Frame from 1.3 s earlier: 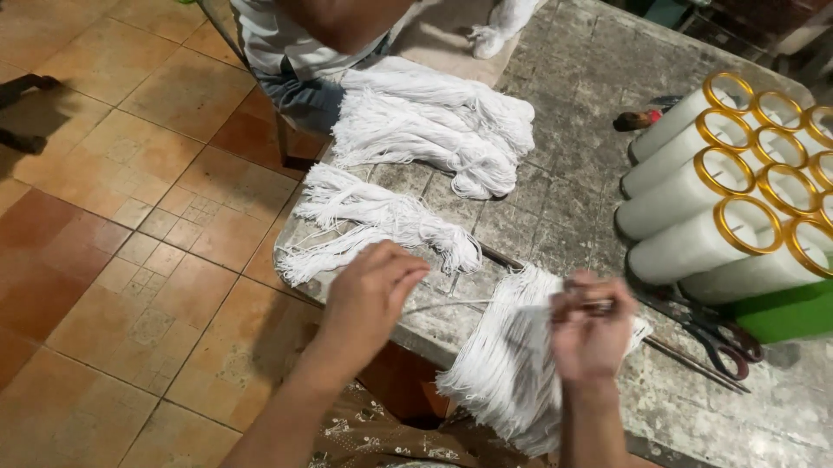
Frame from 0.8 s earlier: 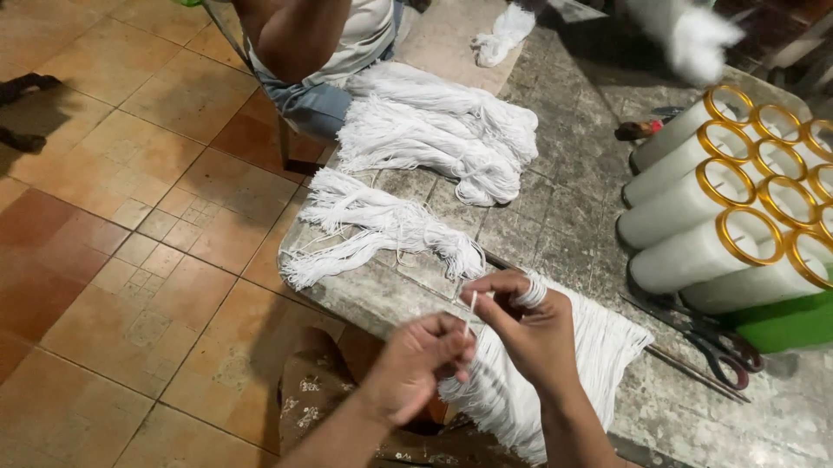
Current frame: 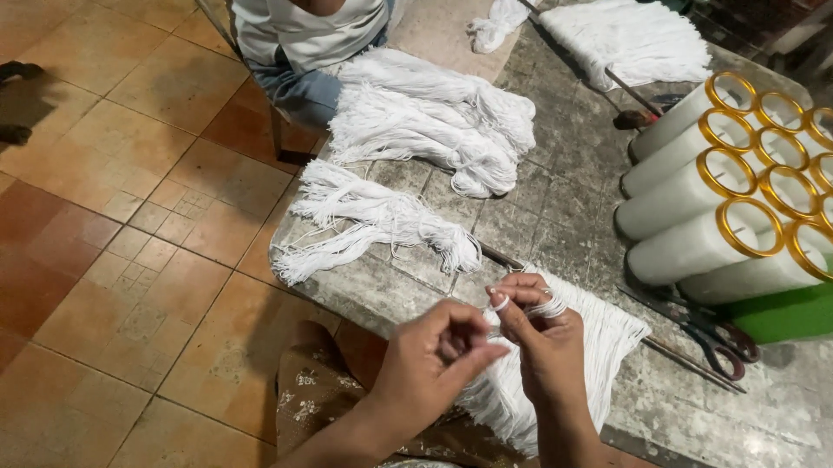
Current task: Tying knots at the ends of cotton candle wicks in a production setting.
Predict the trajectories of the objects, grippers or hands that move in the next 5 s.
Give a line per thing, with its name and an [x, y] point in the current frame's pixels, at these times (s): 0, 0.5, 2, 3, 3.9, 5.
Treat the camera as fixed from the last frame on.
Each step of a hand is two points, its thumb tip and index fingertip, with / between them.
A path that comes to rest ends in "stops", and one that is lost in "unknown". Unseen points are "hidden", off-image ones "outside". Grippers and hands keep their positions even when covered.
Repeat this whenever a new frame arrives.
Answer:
small bunch of white cotton wicks: [548, 306] [540, 307] [559, 335] [511, 308] [521, 276] [510, 412]
single white cotton wick: [498, 306] [494, 302] [489, 327] [495, 311] hidden hidden
left hand: [501, 355]/[493, 342] [479, 308]/[488, 294] [485, 342]/[478, 350] [479, 327]/[485, 320] [439, 272]/[435, 268] [449, 243]/[461, 236]
right hand: [499, 304]/[496, 295] [496, 313]/[496, 316] [493, 314]/[500, 311] [551, 282]/[506, 258] [490, 291]/[489, 281] [519, 377]/[524, 378]

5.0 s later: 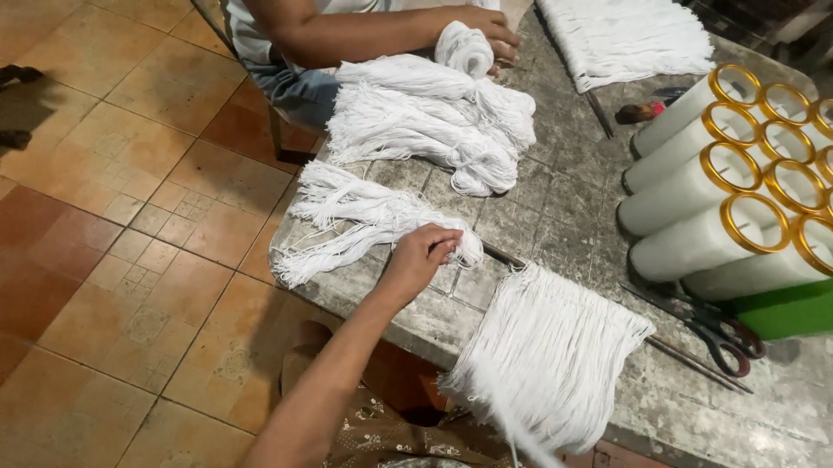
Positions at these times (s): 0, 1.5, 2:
small bunch of white cotton wicks: [513, 416] [431, 285] [629, 279]
single white cotton wick: hidden [406, 285] [485, 268]
left hand: [450, 242]/[462, 234] [394, 294]/[389, 291] [392, 280]/[404, 287]
right hand: [522, 380]/[527, 381] [407, 310]/[409, 291] [577, 256]/[589, 273]

